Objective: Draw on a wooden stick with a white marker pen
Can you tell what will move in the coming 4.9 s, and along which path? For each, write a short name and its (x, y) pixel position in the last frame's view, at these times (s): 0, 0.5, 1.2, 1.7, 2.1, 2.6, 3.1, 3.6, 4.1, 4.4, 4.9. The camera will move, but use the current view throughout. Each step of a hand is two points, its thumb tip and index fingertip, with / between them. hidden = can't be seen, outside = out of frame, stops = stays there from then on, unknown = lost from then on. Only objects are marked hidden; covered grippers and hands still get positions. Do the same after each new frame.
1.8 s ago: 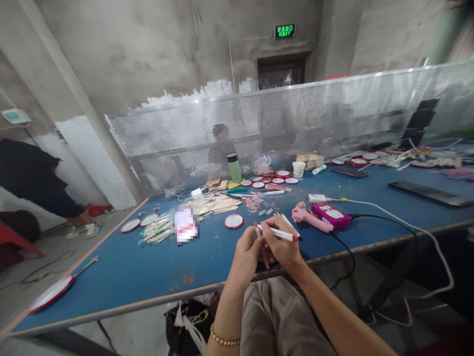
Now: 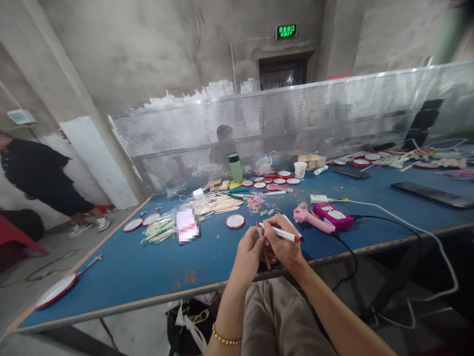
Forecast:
white marker with red end: (281, 232) (281, 234) (282, 233) (282, 232) (283, 232) (303, 221) (287, 212) hidden hidden hidden (281, 203)
left hand: (270, 235)/(267, 235) (269, 236)/(266, 235) (271, 235)/(267, 235) (271, 235)/(268, 235) (270, 235)/(268, 235) (261, 231)/(259, 234) (268, 231)/(263, 239) (267, 231)/(262, 238) stops
right hand: (265, 223)/(265, 229) (264, 223)/(265, 230) (267, 223)/(267, 230) (266, 224)/(267, 231) (267, 223)/(268, 230) (285, 208)/(281, 209) (297, 208)/(280, 205) (278, 200)/(276, 203) (277, 197)/(274, 198) (278, 218)/(280, 222) (284, 219)/(288, 224)

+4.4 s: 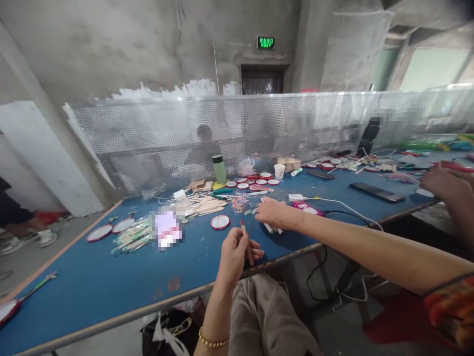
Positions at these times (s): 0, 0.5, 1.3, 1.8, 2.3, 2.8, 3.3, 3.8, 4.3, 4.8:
wooden stick: (247, 244) (247, 244) (247, 244) (247, 244) (240, 240) (227, 239) (244, 242) (246, 240) (247, 241) (249, 243)
all-white marker pen: (273, 227) (273, 227) hidden hidden (258, 210) (244, 231) (260, 229) (265, 217) (270, 222) (267, 229)
white marker with green end: (267, 227) (267, 227) (255, 227) (254, 226) (254, 226) (254, 226) hidden hidden hidden hidden
left hand: (252, 229)/(248, 236) (251, 230)/(247, 237) (251, 231)/(247, 237) (251, 231)/(248, 237) (242, 226)/(240, 233) (227, 229)/(226, 231) (245, 227)/(242, 233) (250, 226)/(246, 229) (253, 227)/(249, 231) (253, 228)/(251, 233)
right hand: (261, 217)/(263, 220) (267, 217)/(270, 221) (264, 218)/(256, 212) (261, 225)/(254, 219) (258, 202)/(250, 204) (243, 239)/(239, 239) (252, 226)/(246, 225) (253, 209)/(250, 210) (254, 213)/(253, 216) (251, 223)/(251, 229)

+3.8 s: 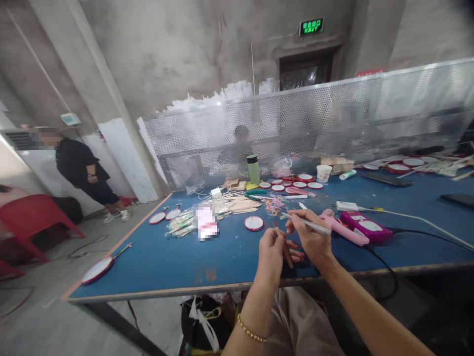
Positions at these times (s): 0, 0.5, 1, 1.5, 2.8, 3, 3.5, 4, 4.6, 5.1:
all-white marker pen: (309, 224) (315, 231) (310, 238) (306, 237) stops
right hand: (293, 214)/(289, 214) (295, 218)/(293, 221) (291, 229)/(290, 235) stops

